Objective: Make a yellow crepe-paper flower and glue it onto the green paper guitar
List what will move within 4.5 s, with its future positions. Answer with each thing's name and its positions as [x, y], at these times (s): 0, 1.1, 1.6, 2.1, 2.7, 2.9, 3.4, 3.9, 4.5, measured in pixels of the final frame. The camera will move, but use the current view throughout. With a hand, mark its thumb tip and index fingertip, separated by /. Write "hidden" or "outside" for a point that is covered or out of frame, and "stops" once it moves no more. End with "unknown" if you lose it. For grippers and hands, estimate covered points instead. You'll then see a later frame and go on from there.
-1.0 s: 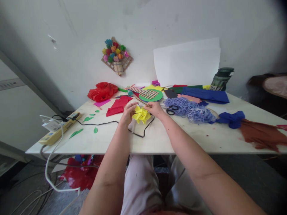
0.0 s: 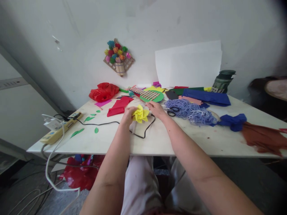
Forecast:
thin wooden stick: [146, 102] [143, 107] stops
left hand: [138, 108]/[137, 109] [140, 110]/[140, 110] [139, 111]/[140, 111] [140, 110]/[140, 112] [141, 111]/[141, 111] [142, 111]/[142, 112] [143, 111]/[141, 113] [143, 112]/[142, 112] [142, 109]/[140, 113]
right hand: [146, 103]/[146, 107] [144, 109]/[141, 108] [144, 110]/[140, 108] [144, 110]/[139, 108] [144, 110]/[140, 108] [143, 109]/[141, 109] [144, 109]/[142, 111] stops

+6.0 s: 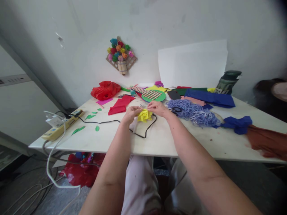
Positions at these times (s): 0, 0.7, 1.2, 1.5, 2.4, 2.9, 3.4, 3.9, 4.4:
yellow crepe-paper flower: [145, 115] [144, 114] [144, 114] [144, 113] [143, 112] [144, 110] [145, 111] [145, 111] [143, 109]
left hand: [144, 110]/[143, 111] [142, 107]/[140, 110] [141, 108]/[140, 110] [141, 110]/[141, 109] [142, 107]/[140, 108] [143, 108]/[142, 108] [143, 108]/[142, 107] [143, 107]/[143, 106] [140, 105]/[139, 106]
right hand: [147, 110]/[146, 111] [148, 107]/[146, 109] [148, 108]/[145, 108] [149, 109]/[144, 108] [149, 108]/[145, 108] [150, 109]/[145, 105] [151, 108]/[145, 107] [151, 108]/[145, 108] [154, 106]/[149, 104]

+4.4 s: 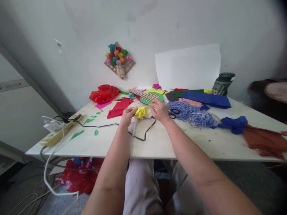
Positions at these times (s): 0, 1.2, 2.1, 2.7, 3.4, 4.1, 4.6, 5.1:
yellow crepe-paper flower: [142, 112] [133, 108] [136, 109] [137, 110] [136, 110] [136, 110] [135, 108] [131, 106]
white hot glue gun: [136, 121] [152, 108] [151, 104] [151, 105] [150, 106] [149, 106] [152, 103] [147, 109]
thin wooden stick: [144, 107] [134, 102] [135, 104] [136, 104] [136, 105] [135, 105] [135, 102] [132, 100]
left hand: [139, 108]/[138, 109] [128, 104]/[129, 106] [134, 106]/[133, 106] [135, 105]/[134, 105] [133, 105]/[134, 106] [134, 105]/[134, 106] [132, 105]/[131, 105] [128, 104]/[127, 104]
right hand: [152, 109]/[147, 106] [157, 111]/[156, 110] [149, 110]/[151, 109] [150, 111]/[152, 111] [150, 111]/[150, 110] [149, 111]/[151, 107] [152, 108]/[152, 106] [150, 114]/[151, 109]

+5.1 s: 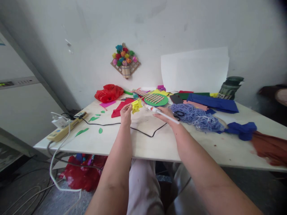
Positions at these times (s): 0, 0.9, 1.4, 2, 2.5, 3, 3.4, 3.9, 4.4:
yellow crepe-paper flower: [136, 106] [143, 108] [147, 115] [148, 115] [147, 114] [144, 114] stops
white hot glue gun: [152, 109] [147, 120] stops
thin wooden stick: [138, 100] [145, 103] [150, 109] [150, 110] [150, 109] [151, 109] [153, 109] stops
left hand: [133, 104]/[132, 104] [139, 107]/[137, 106] [146, 112]/[145, 110] [146, 115]/[145, 105] [145, 114]/[142, 105] [141, 112]/[141, 107] stops
right hand: [154, 115]/[155, 110] [152, 110]/[151, 107] [154, 111]/[150, 108] [154, 111]/[149, 109] [153, 111]/[150, 106] [154, 110]/[153, 111] [156, 110]/[155, 111] stops

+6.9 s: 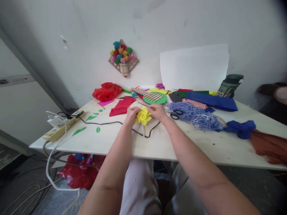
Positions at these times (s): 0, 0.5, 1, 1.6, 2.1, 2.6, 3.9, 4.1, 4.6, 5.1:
thin wooden stick: [145, 105] [143, 104] [139, 102] [142, 106] [142, 108] stops
right hand: [146, 109]/[147, 110] [148, 106]/[148, 110] [143, 105]/[140, 104] [144, 108]/[139, 106] [144, 110]/[139, 109] [143, 110]/[138, 109] [143, 108]/[141, 110] [143, 108]/[140, 110] [143, 110]/[142, 110] [143, 110]/[143, 111]

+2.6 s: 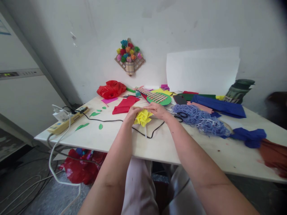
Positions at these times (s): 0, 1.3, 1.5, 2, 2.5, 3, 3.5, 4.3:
right hand: [147, 110]/[142, 109] [147, 108]/[144, 110] [147, 108]/[144, 109] [147, 110]/[145, 110] [147, 110]/[146, 111] [146, 111]/[146, 111] [148, 110]/[147, 113] [148, 109]/[146, 111]

